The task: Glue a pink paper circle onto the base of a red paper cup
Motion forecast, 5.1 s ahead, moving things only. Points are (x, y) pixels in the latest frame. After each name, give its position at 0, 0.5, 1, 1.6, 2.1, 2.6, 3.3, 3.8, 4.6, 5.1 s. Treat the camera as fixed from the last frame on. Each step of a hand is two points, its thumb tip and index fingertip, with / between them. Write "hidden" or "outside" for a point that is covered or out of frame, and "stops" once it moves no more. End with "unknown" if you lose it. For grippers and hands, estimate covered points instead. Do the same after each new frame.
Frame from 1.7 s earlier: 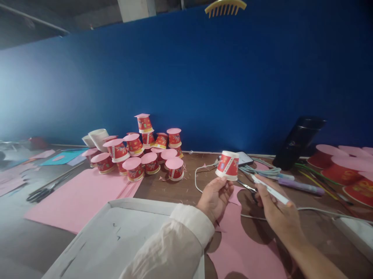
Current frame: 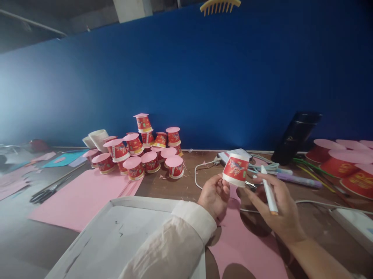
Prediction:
white marker with orange end: (269, 191) (262, 195) (261, 191) (259, 193) (271, 202) (267, 199) stops
left hand: (222, 175)/(221, 175) (236, 178)/(236, 179) (226, 177)/(227, 178) (230, 175)/(231, 176) (238, 177)/(237, 182) (242, 181)/(239, 184) (243, 180)/(242, 184) stops
right hand: (246, 188)/(256, 174) (250, 190)/(249, 182) (245, 187)/(253, 177) (249, 187)/(252, 178) (250, 189)/(248, 180) (249, 190)/(248, 180) (249, 189)/(248, 179) (249, 189)/(246, 179) stops

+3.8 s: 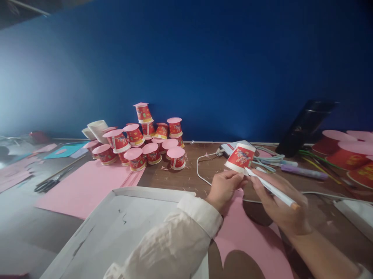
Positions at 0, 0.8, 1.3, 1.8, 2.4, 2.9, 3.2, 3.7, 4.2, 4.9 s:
red paper cup with white base: (240, 157) (241, 158) (240, 157) (240, 158) (240, 158) (242, 157) (239, 159) (242, 161) (244, 162) (246, 163)
white marker with orange end: (272, 188) (274, 188) (273, 188) (273, 188) (271, 188) (271, 187) (283, 189) (280, 186) (279, 186) (277, 185)
left hand: (251, 173)/(248, 178) (251, 172)/(248, 179) (251, 171)/(247, 178) (249, 171)/(246, 177) (243, 167)/(243, 176) (243, 167)/(243, 176) (234, 166)/(239, 169) (237, 168)/(242, 171) (242, 168)/(245, 173) (243, 168)/(244, 172)

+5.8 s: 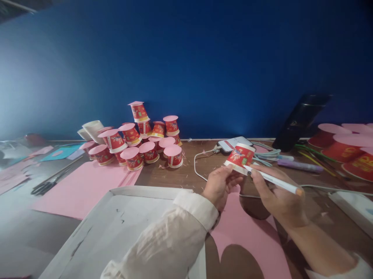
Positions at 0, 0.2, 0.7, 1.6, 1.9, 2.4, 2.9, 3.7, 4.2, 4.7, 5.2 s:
white marker with orange end: (274, 180) (274, 180) (275, 180) (275, 179) (276, 179) (278, 182) (262, 182) (259, 181) (271, 188) (271, 184) (270, 182)
left hand: (232, 164)/(237, 167) (230, 164)/(236, 167) (228, 164)/(234, 166) (225, 163)/(231, 165) (225, 164)/(231, 166) (222, 163)/(226, 164) (226, 165)/(226, 164) (235, 165)/(237, 167) (231, 166)/(232, 166) (233, 167)/(234, 167) (237, 165)/(236, 167)
right hand: (254, 172)/(252, 167) (254, 172)/(252, 166) (255, 172)/(252, 167) (255, 171)/(253, 167) (256, 171)/(253, 167) (260, 171)/(258, 161) (247, 177)/(247, 170) (247, 177)/(244, 168) (252, 177)/(249, 162) (251, 175)/(248, 169) (251, 175)/(248, 170)

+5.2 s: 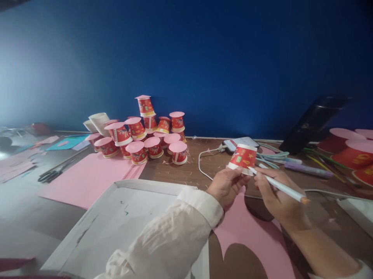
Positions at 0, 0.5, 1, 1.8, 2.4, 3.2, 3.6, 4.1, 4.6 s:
red paper cup with white base: (242, 159) (243, 158) (242, 159) (242, 158) (241, 158) (241, 157) (245, 156) (248, 154) (242, 153)
white marker with orange end: (279, 184) (280, 184) (279, 184) (279, 184) (278, 184) (267, 179) (268, 182) (271, 182) (283, 185)
right hand: (259, 176)/(256, 171) (260, 174)/(255, 170) (260, 174)/(256, 170) (258, 175)/(254, 171) (257, 176)/(253, 175) (250, 177)/(256, 164) (254, 178)/(254, 170) (259, 176)/(258, 170) (269, 173)/(270, 158)

